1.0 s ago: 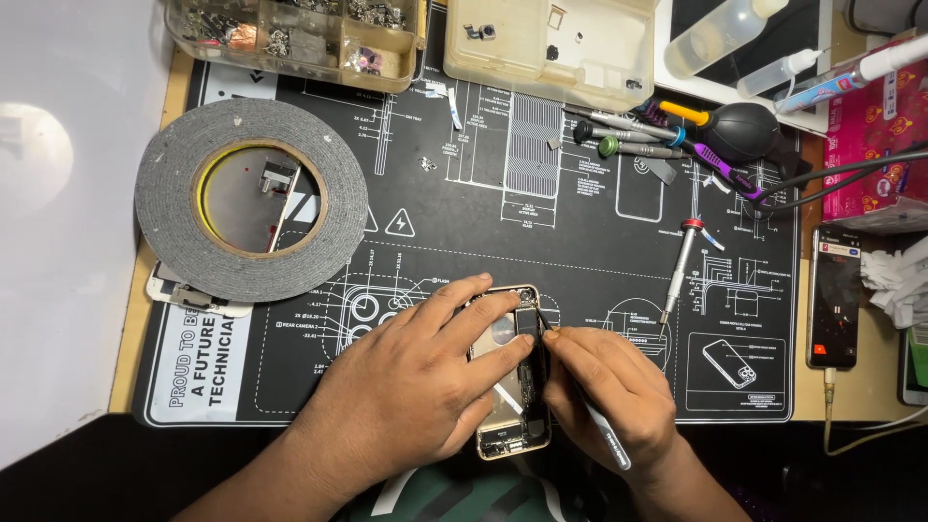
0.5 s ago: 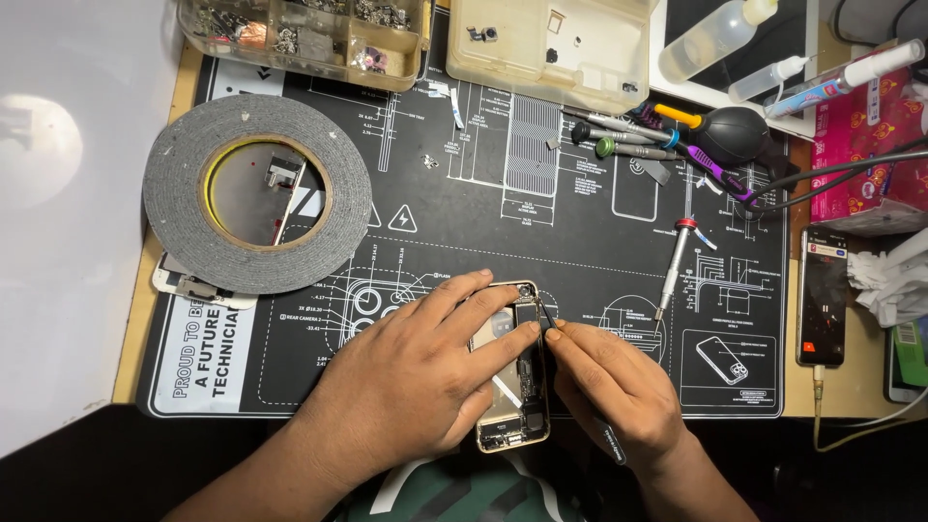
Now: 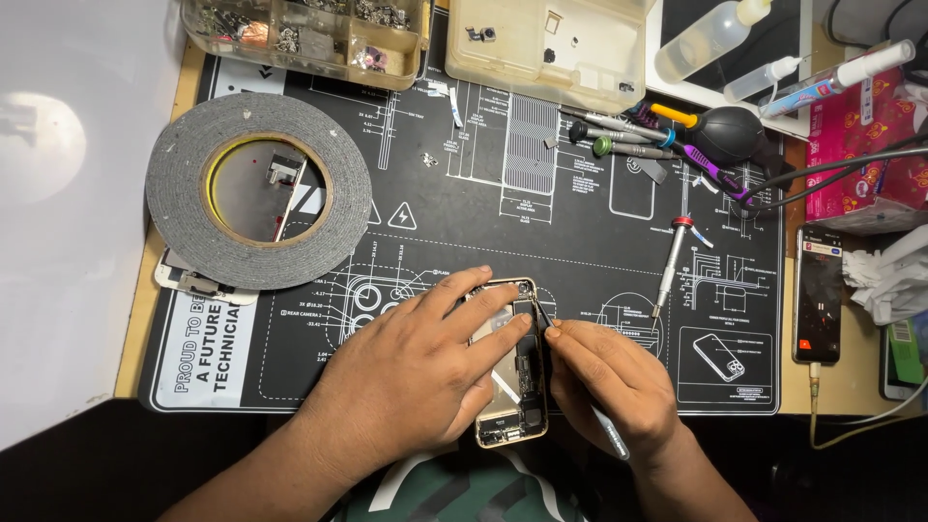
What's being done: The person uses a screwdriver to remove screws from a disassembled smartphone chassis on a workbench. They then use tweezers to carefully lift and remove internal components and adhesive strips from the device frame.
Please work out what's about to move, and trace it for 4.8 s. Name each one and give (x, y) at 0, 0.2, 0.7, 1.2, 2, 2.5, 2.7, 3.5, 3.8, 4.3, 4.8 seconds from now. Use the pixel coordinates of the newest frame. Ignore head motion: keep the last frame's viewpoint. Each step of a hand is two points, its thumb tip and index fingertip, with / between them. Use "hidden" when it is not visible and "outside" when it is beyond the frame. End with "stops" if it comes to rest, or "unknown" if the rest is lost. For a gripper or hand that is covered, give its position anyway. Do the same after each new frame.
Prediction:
open gold smartphone chassis: (506, 362) (506, 362) (507, 364) (508, 365) (508, 368) (510, 368) (510, 370) (501, 368) (504, 337) (498, 322) (523, 325)
metal tweezers: (583, 381) (582, 379) (588, 377) (589, 373) (601, 362) (650, 353) (657, 358) (668, 348) (670, 343) (659, 338) (664, 334)
left hand: (491, 377)/(520, 318) (490, 376)/(520, 318) (492, 375)/(519, 317) (491, 373)/(520, 317) (494, 372)/(521, 321) (516, 361)/(520, 332) (530, 353)/(516, 335) (508, 335)/(522, 301) (494, 315)/(496, 284) (484, 317)/(480, 287) (500, 325)/(509, 308)
right hand: (558, 346)/(553, 335) (556, 348)/(549, 332) (560, 351)/(556, 333) (557, 349)/(550, 330) (567, 347)/(556, 328) (617, 336)/(607, 320) (625, 334)/(614, 322) (640, 329)/(628, 313) (647, 327)/(643, 308) (633, 320)/(632, 310) (641, 316)/(637, 307)

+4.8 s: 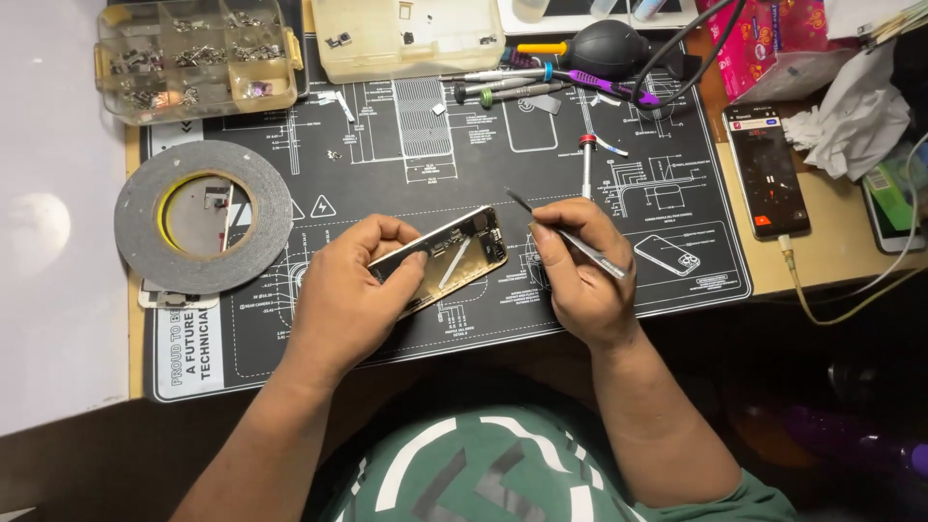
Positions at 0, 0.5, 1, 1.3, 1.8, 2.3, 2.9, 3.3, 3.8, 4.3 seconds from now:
open gold smartphone chassis: (438, 262) (422, 260) (413, 260) (416, 257) (411, 261) (412, 260) (412, 259) (414, 257) (418, 256) (424, 265)
metal tweezers: (567, 235) (509, 190) (497, 191) stops
left hand: (414, 266)/(422, 252) (402, 249)/(422, 234) (390, 254)/(414, 233) (392, 252)/(412, 228) (391, 251)/(414, 228) (392, 251)/(415, 230) (390, 256)/(411, 232) (391, 252)/(414, 231) (395, 250)/(416, 226) (418, 267)/(423, 235)
right hand: (542, 225)/(537, 220) (499, 226)/(505, 194) (470, 277)/(435, 262) (461, 270)/(427, 249) (448, 277)/(416, 251) (443, 279)/(412, 247) (450, 274)/(417, 253) (455, 273)/(420, 253) (459, 267)/(419, 249) (461, 245)/(454, 175)

